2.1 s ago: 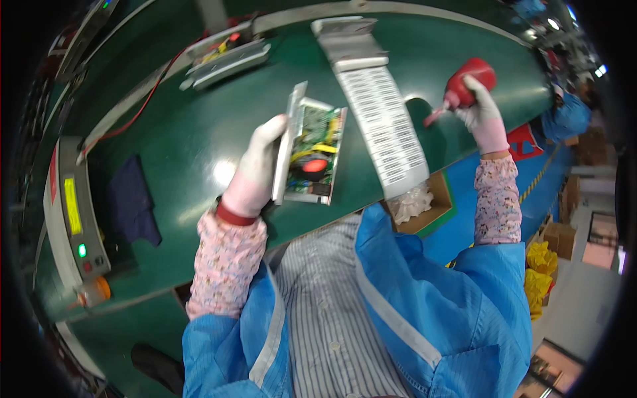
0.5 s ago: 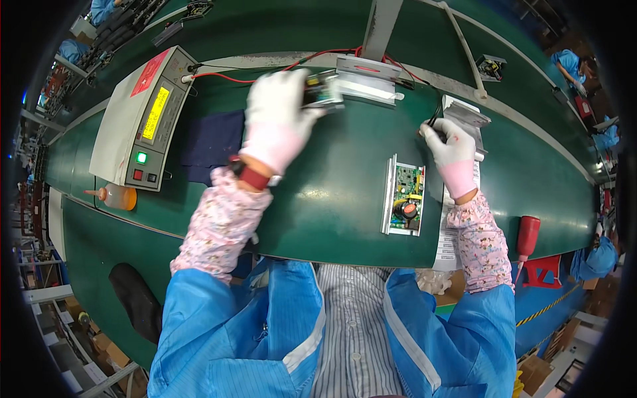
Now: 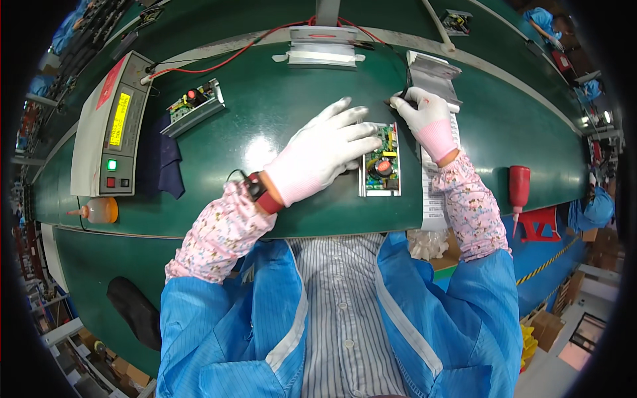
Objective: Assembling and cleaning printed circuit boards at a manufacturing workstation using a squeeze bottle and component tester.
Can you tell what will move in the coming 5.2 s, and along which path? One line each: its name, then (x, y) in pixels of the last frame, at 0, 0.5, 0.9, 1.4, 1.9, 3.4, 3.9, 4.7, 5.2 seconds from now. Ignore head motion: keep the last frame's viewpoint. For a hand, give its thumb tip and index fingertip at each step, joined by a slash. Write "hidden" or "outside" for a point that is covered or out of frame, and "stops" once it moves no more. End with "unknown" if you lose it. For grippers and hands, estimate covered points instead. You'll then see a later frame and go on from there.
circuit board in metal bracket: (380, 161) (360, 118) (361, 118) (363, 117) (364, 117) (334, 54) stops
circuit board in metal bracket: (457, 23) (457, 23) hidden hidden hidden (461, 28) (390, 121) (361, 138) (361, 138)
strip of barcode labels: (436, 189) (436, 189) (436, 189) (436, 189) (436, 189) (436, 189) (436, 189) (436, 189) (446, 175)
black test lead with clip: (401, 94) (401, 107) (399, 107) (390, 104) (393, 105) (368, 39) stops
left hand: (354, 164)/(374, 136) (363, 143)/(362, 134) (362, 143)/(361, 133) (362, 143)/(361, 133) (364, 141)/(360, 134) (302, 122)/(298, 103) (201, 132)/(185, 117) (174, 146)/(149, 139) (413, 205)/(407, 200)
right hand: (398, 102)/(403, 105) (395, 114)/(400, 120) (392, 113)/(399, 119) (387, 112)/(399, 115) (387, 112)/(395, 116) (469, 27)/(467, 18) (407, 104)/(392, 88) (434, 189)/(445, 159) (436, 233)/(448, 221)

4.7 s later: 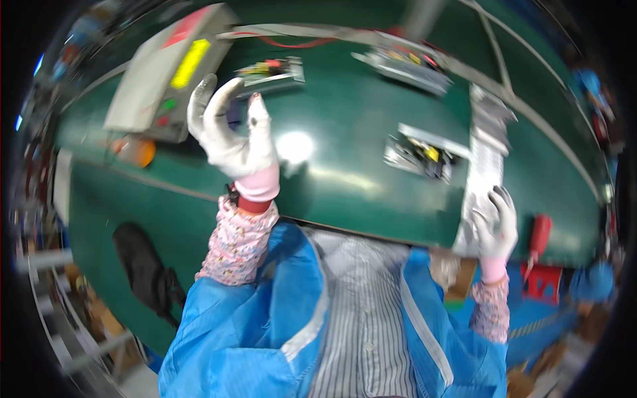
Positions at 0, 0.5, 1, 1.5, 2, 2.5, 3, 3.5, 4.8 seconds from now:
red squeeze bottle: (539, 235) (539, 235) (539, 235) (539, 235) (539, 235) (539, 235) (539, 235) (539, 235) (563, 206)
circuit board in metal bracket: (425, 153) (425, 153) (425, 153) (425, 153) (427, 156) (427, 157) (428, 157) (431, 157) (431, 131)
strip of barcode labels: (480, 194) (486, 204) (497, 202) (504, 176) stops
small barcode sticker: hidden hidden (477, 235) (500, 234) (435, 142) (434, 143) (437, 144) (436, 144) hidden
left hand: (256, 101)/(235, 83) (455, 226)/(448, 221) (478, 236)/(476, 240) (461, 215)/(445, 213) (415, 129)/(416, 128) (420, 137)/(419, 134) (421, 138)/(419, 134) (419, 132)/(415, 118) (426, 166)/(428, 143)
right hand: (473, 218)/(489, 193) (463, 260)/(477, 251) (476, 247)/(485, 239) (504, 238)/(505, 229) (453, 143)/(445, 146) (450, 141)/(445, 145) (447, 150)/(453, 133) (458, 166)/(470, 141) (558, 205)/(554, 190)

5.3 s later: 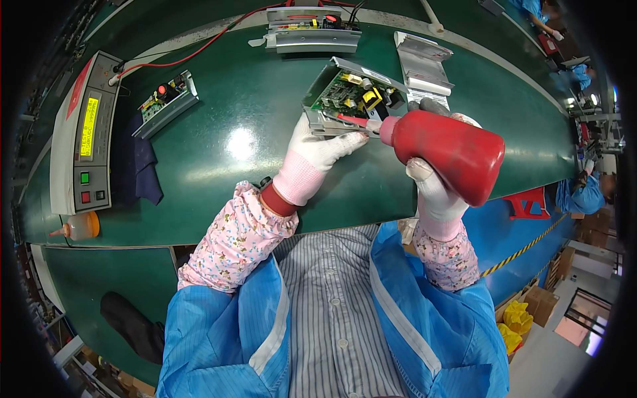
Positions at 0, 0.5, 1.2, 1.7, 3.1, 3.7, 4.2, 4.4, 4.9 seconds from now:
red squeeze bottle: (445, 151) (447, 151) (473, 161) (464, 156) (511, 165) (501, 175) (512, 144) (506, 133) (490, 131)
circuit board in metal bracket: (353, 98) (355, 98) (346, 93) (348, 95) (343, 124) (340, 116) (335, 133) (333, 141) (332, 147)
left hand: (358, 138)/(359, 115) (362, 140)/(362, 116) (341, 116)/(347, 105) (345, 118)/(347, 101) (356, 171)/(339, 75) (334, 165)/(343, 111) (318, 125)/(350, 107) (304, 99)/(362, 123) (309, 98)/(355, 123)
right hand: (400, 167)/(448, 123) (405, 160)/(451, 121) (448, 173)/(477, 140) (434, 165)/(462, 138) (483, 167)/(514, 138) (466, 171)/(509, 154) (498, 140)/(505, 122) (496, 137)/(492, 113) (470, 144)/(477, 117)

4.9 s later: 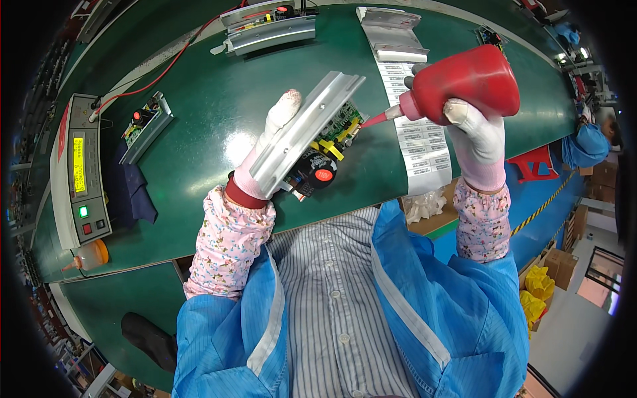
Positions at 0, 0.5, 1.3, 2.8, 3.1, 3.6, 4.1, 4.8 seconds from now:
red squeeze bottle: (462, 86) (471, 83) (504, 127) stops
circuit board in metal bracket: (271, 29) (271, 29) (271, 29) (174, 146) (159, 158) stops
circuit board in metal bracket: (311, 136) (323, 149) (341, 134) (352, 127) (348, 132) (322, 84) (319, 85) (267, 28)
black test lead with clip: (303, 6) (303, 6) (303, 6) (352, 49) (347, 51) (357, 59) (348, 59) (300, 0)
left hand: (273, 93)/(329, 107) (306, 116)/(334, 122) (329, 125)/(312, 114) (181, 156)/(156, 126) (297, 138)/(303, 102) (319, 117)/(320, 101) (319, 115)/(317, 104) (256, 41)/(256, 26)
right hand: (447, 106)/(450, 75) (454, 102)/(458, 68) (499, 134)/(512, 120) (351, 60)/(354, 57) (348, 59)/(355, 58) (359, 65)/(364, 69) (348, 69)/(359, 72) (459, 31)/(461, 25)

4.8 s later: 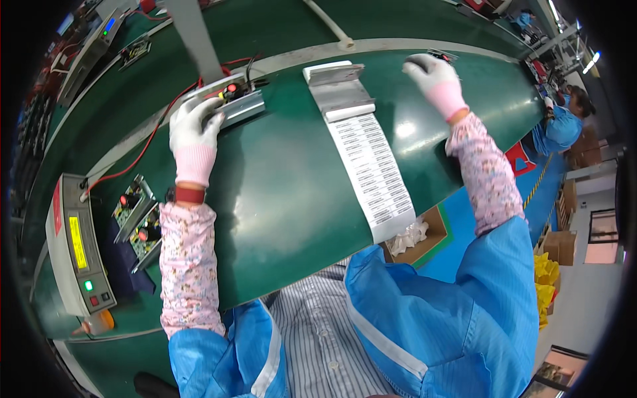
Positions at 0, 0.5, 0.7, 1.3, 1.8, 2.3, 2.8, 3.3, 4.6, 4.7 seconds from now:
circuit board in metal bracket: (442, 56) (442, 70) (438, 53) (291, 155) (279, 170) stops
strip of barcode labels: (372, 174) (372, 174) (372, 174) (372, 174) (372, 174) (378, 171) (377, 171) (378, 171) (369, 153) (369, 153)
small barcode sticker: hidden hidden hidden hidden hidden hidden hidden (414, 199) (280, 154) (280, 154)
left hand: (221, 118)/(219, 103) (241, 176)/(236, 154) (236, 185)/(229, 168) (100, 268)/(81, 267) (86, 273)/(74, 286) (324, 225)/(322, 216) (388, 197)/(391, 193) (389, 194)/(392, 192) (258, 163)/(259, 157) (263, 163)/(261, 158)
right hand: (408, 69)/(410, 61) (446, 68)/(446, 59) (445, 50)/(446, 45) (327, 154)/(316, 152) (387, 173)/(376, 155) (398, 232)/(401, 213) (424, 207)/(424, 188) (428, 205)/(430, 191) (290, 144)/(292, 140) (292, 148)/(296, 141)

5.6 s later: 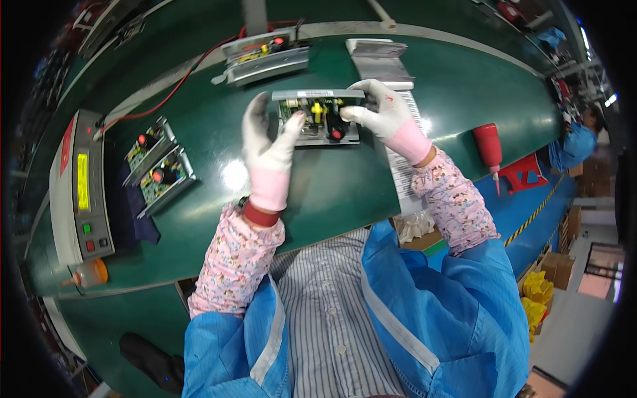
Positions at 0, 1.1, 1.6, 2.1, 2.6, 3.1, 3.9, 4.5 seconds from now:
red squeeze bottle: (488, 146) (507, 114) (413, 141) (417, 139) (482, 129) (431, 141) stops
circuit board in metal bracket: (318, 117) (313, 107) (317, 108) (318, 109) (308, 106) (314, 108) (313, 105) (311, 103)
left hand: (300, 114)/(284, 98) (326, 146)/(329, 137) (329, 146)/(329, 126) (331, 147)/(325, 120) (317, 131)/(313, 107) (318, 131)/(318, 111) (317, 130)/(315, 108) (315, 129)/(311, 106)
right hand: (349, 116)/(349, 90) (502, 114)/(491, 93) (368, 163)/(406, 110) (379, 155)/(414, 108) (504, 140)/(472, 102) (409, 158)/(433, 121) (403, 155)/(426, 126) (404, 154)/(426, 124)

